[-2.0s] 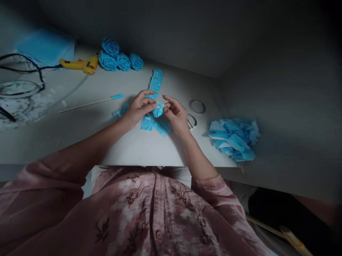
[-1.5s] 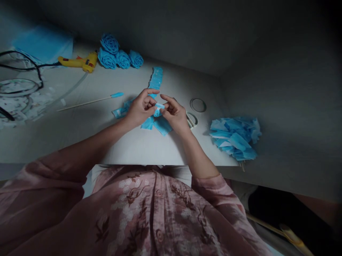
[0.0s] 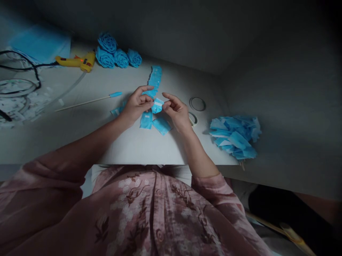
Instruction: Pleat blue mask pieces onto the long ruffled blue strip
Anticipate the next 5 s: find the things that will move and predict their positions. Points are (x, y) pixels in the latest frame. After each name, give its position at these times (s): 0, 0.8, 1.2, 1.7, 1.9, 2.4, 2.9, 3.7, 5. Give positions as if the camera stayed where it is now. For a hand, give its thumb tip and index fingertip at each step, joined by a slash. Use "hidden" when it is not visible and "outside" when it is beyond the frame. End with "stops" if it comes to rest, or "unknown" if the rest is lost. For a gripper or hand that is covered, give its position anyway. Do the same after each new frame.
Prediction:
left hand: (154, 104)/(153, 89) (157, 102)/(152, 104) (154, 103)/(151, 106) (153, 100)/(151, 105) (154, 99)/(152, 105) (155, 100)/(151, 104) (152, 93)/(151, 100) (154, 105)/(156, 107) (154, 107)/(156, 111)

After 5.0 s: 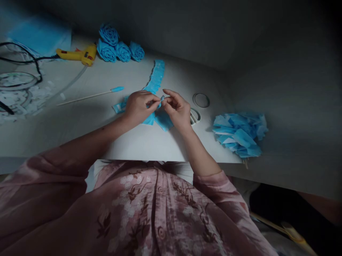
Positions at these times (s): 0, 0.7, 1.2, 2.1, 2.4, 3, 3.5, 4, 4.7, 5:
small folded blue mask piece: (161, 101) (162, 101) (161, 103) (160, 103) (160, 101) (168, 94) (163, 98) (161, 101) (157, 117) (157, 117)
small white tape backing strip: hidden hidden hidden hidden (158, 97) (170, 91) (163, 93) (157, 95) (160, 100) (161, 102)
left hand: (157, 103)/(158, 107) (156, 103)/(159, 105) (154, 104)/(157, 106) (154, 103)/(156, 105) (154, 95)/(154, 99) (149, 85)/(147, 92) (160, 99)/(160, 94) (152, 94)/(154, 96) (158, 97)/(157, 101) (160, 102)/(158, 106)
right hand: (160, 101)/(160, 91) (159, 101)/(160, 90) (157, 104)/(157, 91) (157, 103)/(158, 90) (160, 100)/(163, 86) (172, 94)/(174, 83) (166, 98)/(167, 87) (163, 99)/(164, 88) (167, 98)/(164, 93) (160, 104)/(157, 101)

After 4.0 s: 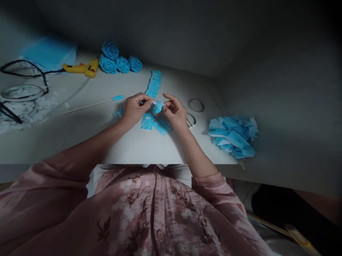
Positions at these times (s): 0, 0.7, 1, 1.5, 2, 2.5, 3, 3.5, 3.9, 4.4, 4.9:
small folded blue mask piece: (158, 107) (155, 122) stops
small white tape backing strip: (154, 102) (158, 107) (158, 108) (159, 107) (160, 106) (161, 105) hidden hidden hidden (168, 107) (164, 107)
left hand: (150, 101)/(152, 103) (155, 104)/(155, 108) (158, 108)/(155, 112) (158, 109)/(165, 108) (163, 103)/(161, 110) (163, 104)/(159, 112) (163, 106)/(163, 111) (161, 104)/(162, 109) (161, 105)/(161, 110) (160, 107)/(160, 107) (158, 110)/(162, 107)
right hand: (160, 106)/(161, 95) (164, 105)/(161, 100) (158, 110)/(155, 107) (165, 103)/(164, 106) (170, 101)/(167, 103) (158, 106)/(157, 106) (175, 97)/(170, 105) (172, 99)/(170, 102) (169, 101)/(168, 102) (170, 97)/(166, 111) (168, 96)/(161, 112)

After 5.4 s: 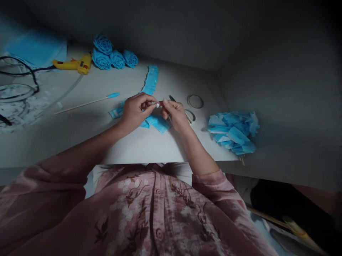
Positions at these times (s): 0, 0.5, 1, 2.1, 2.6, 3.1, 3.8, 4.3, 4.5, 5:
left hand: (154, 104)/(156, 104) (153, 103)/(154, 106) (153, 104)/(152, 106) (152, 97)/(152, 101) (145, 115)/(137, 117) unknown
right hand: (161, 94)/(156, 109) (164, 91)/(157, 110) (162, 97)/(159, 98) (162, 98)/(162, 103) (160, 98)/(160, 103) (158, 99)/(159, 104) (151, 108)/(155, 110) (154, 106)/(153, 102) (155, 105)/(154, 105) (155, 104)/(153, 104)

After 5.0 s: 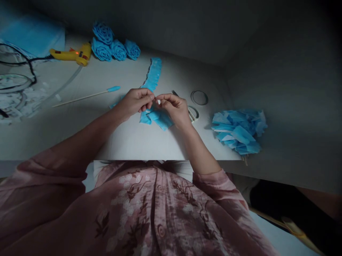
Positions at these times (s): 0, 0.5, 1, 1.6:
left hand: (157, 97)/(151, 103) (157, 97)/(151, 101) (158, 99)/(153, 105) (160, 105)/(157, 106)

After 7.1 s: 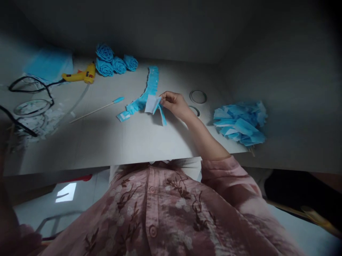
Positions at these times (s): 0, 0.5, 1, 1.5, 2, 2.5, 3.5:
small blue mask piece with white tape: (151, 104) (154, 104) (152, 104) (149, 109) (153, 108) (151, 128) (151, 128)
small flat blue mask piece: (162, 117) (170, 116) (164, 118) (163, 120) (161, 119) (159, 120) (167, 126)
right hand: (157, 102)/(159, 102) (160, 102)/(159, 100) (160, 104)/(155, 98) (157, 107)/(152, 98) (159, 103)/(157, 92) (160, 99)/(159, 90) (170, 90)/(161, 88)

